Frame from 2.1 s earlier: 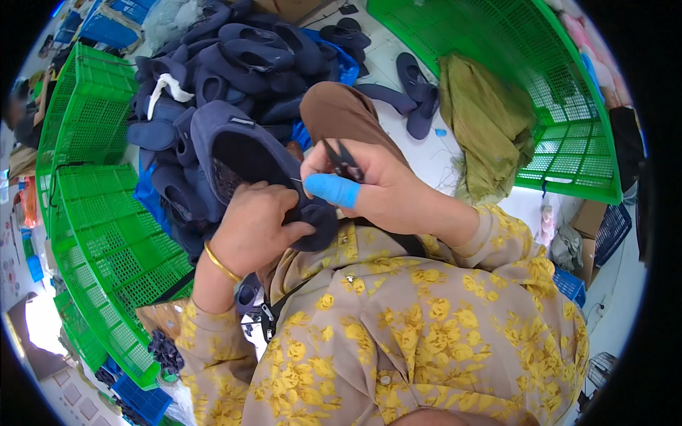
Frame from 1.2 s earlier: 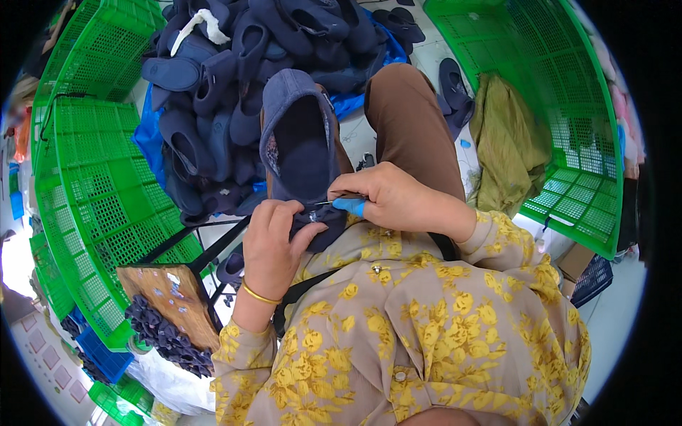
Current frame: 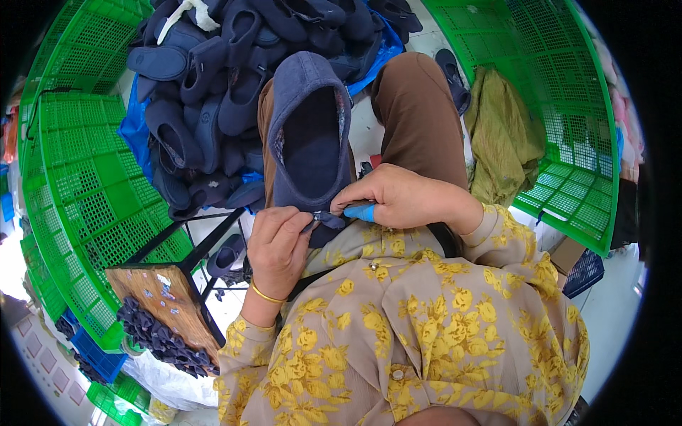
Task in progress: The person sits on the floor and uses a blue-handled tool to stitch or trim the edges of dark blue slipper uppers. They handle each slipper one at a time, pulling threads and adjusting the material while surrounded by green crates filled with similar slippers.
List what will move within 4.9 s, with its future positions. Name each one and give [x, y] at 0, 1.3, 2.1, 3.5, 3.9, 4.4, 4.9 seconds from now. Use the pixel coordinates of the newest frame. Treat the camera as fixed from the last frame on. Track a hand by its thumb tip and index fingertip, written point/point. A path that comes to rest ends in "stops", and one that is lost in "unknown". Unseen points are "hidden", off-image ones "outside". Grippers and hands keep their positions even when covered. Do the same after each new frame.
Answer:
black thread snips: [358, 204] [343, 206] [342, 186] [354, 201] [350, 202] [335, 202] [331, 203]
right hand: [360, 214]/[337, 210] [350, 218]/[331, 205] [338, 218]/[316, 222] [351, 209]/[339, 207] [358, 211]/[340, 208] [350, 205]/[328, 198] [338, 200]/[315, 201]

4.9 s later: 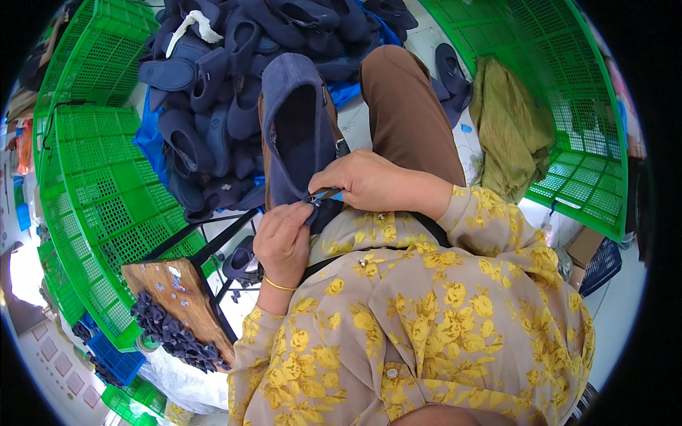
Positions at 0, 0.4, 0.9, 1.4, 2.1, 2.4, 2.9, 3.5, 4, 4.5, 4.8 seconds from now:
black thread snips: [328, 193] [322, 197] [318, 199] [360, 130] [357, 97] [359, 153] [329, 171] [382, 161] [373, 144] [351, 123] [339, 187]
sewing needle with dark thread: hidden hidden hidden hidden [323, 101] [332, 117] [345, 141] [358, 167] [329, 165] [317, 182] [311, 191]
right hand: [336, 190]/[313, 192] [336, 193]/[318, 181] [326, 190]/[308, 190] [338, 130]/[330, 142] [335, 102]/[319, 94] [341, 164]/[331, 148] [344, 171]/[326, 166] [397, 159]/[371, 153] [345, 161]/[348, 150] [299, 155]/[303, 151] [346, 187]/[325, 182]

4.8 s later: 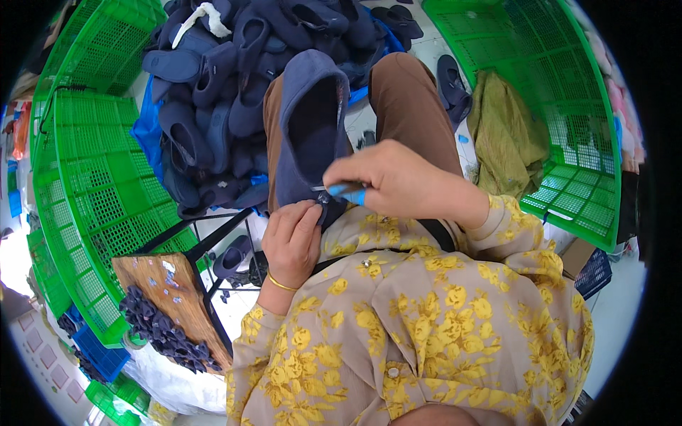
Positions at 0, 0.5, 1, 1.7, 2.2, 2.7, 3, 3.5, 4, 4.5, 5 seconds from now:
black thread snips: [347, 186] [351, 204] [326, 200] [329, 202] [339, 201] [337, 195] [336, 197] [328, 197] [328, 193] [308, 209] [322, 201]
sewing needle with dark thread: [319, 189] hidden hidden hidden hidden [318, 195] [308, 200] [300, 201] hidden hidden hidden
left hand: [313, 221]/[318, 206] [311, 220]/[319, 208] [308, 217]/[316, 206] [307, 217]/[313, 207] [312, 218]/[316, 209] [315, 220]/[319, 209] [316, 221]/[321, 211] [315, 220]/[323, 211] [319, 225]/[329, 213] stops
right hand: [354, 187]/[334, 181] [360, 205]/[342, 200] [347, 202]/[336, 197] [349, 206]/[339, 198] [355, 203]/[339, 196] [343, 199]/[331, 195] [342, 203]/[327, 184] [328, 205]/[310, 192] [330, 208]/[321, 199] [307, 201]/[296, 197] [326, 206]/[319, 197]

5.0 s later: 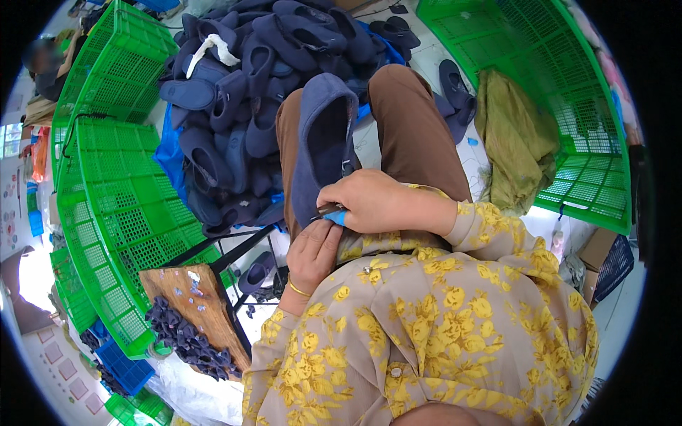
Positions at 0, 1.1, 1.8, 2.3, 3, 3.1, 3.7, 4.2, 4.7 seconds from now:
dark blue slipper with bow: [323, 152] [324, 152] [351, 174] [342, 184] [344, 185] [343, 185] [341, 186] [344, 182] [353, 186]
black thread snips: [330, 210] [366, 174] [406, 150] [409, 173] [394, 143] [378, 156] [375, 150] [378, 146] [388, 150]
left hand: [334, 238]/[337, 223] [313, 215]/[315, 203] [350, 192]/[347, 175] [334, 146]/[339, 139] [336, 146]/[331, 134] [337, 148]/[335, 136] [347, 161]/[348, 157] [346, 147]/[341, 145] [351, 161]/[352, 152]
right hand: [334, 214]/[328, 207] [341, 187]/[329, 192] [386, 162]/[380, 161] [388, 180]/[385, 178] [376, 150]/[376, 144] [374, 159]/[372, 146] [384, 157]/[368, 142] [375, 154]/[377, 145] [373, 154]/[379, 157]

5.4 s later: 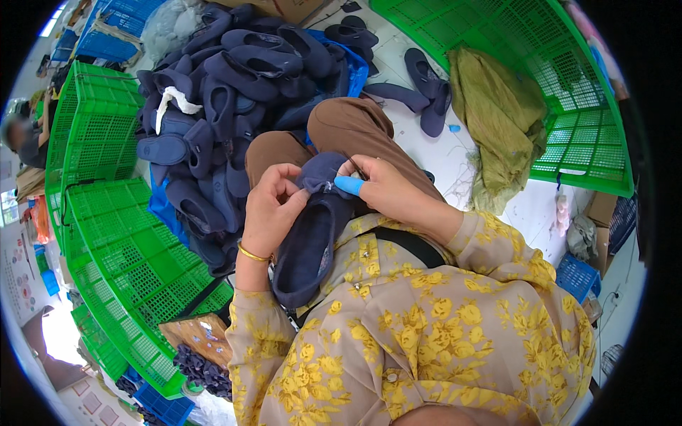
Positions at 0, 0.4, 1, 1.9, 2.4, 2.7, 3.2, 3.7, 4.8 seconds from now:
black thread snips: [358, 175] [351, 177] [350, 178] [349, 176] [349, 177] [349, 178] [349, 179] [408, 162] [423, 176]
left hand: [305, 190]/[301, 175] [309, 192]/[307, 192] [296, 181]/[293, 181] [291, 177]/[299, 175] [310, 187]/[316, 191] [305, 191]/[303, 183] [284, 173]/[284, 170] [277, 169]/[282, 173] [309, 170]/[306, 182]
right hand: [338, 184]/[342, 185] [334, 186]/[340, 184] [333, 185]/[340, 186] [331, 185]/[338, 186] [332, 185]/[338, 185] [331, 186]/[339, 187] [331, 186]/[338, 188] [388, 169]/[385, 170] [406, 181]/[405, 165]

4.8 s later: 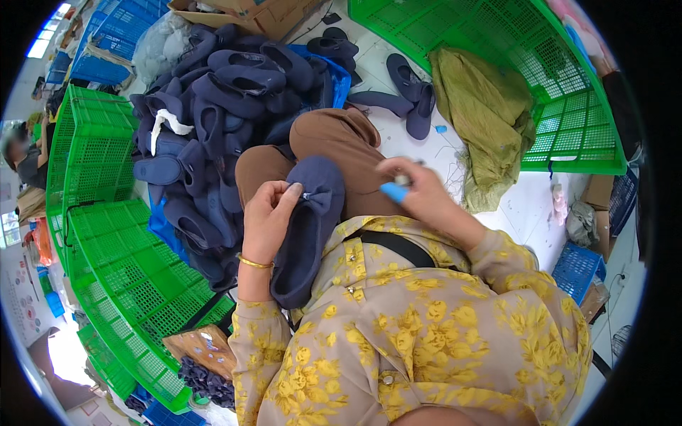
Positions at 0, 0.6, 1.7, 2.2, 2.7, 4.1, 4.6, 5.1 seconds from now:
dark blue slipper with bow: [307, 231] [319, 221] [317, 226] [315, 227] [315, 227] [315, 228] [318, 234] [316, 224]
black thread snips: [403, 178] [356, 149] hidden hidden hidden hidden hidden hidden
sewing needle with dark thread: hidden hidden [347, 185] [327, 198] [323, 197] [320, 196] hidden hidden
left hand: [291, 182]/[290, 194] [299, 167]/[297, 188] [306, 187]/[303, 187] [300, 185]/[306, 189] [300, 186]/[306, 188] [305, 188]/[313, 192] [311, 191]/[317, 197] [304, 188]/[312, 187]
right hand: [386, 185]/[384, 170] [325, 163]/[351, 173] [360, 188]/[357, 186] [340, 204]/[335, 207] [340, 203]/[335, 207] [333, 198]/[330, 191] [313, 196]/[317, 184] [321, 190]/[311, 182]

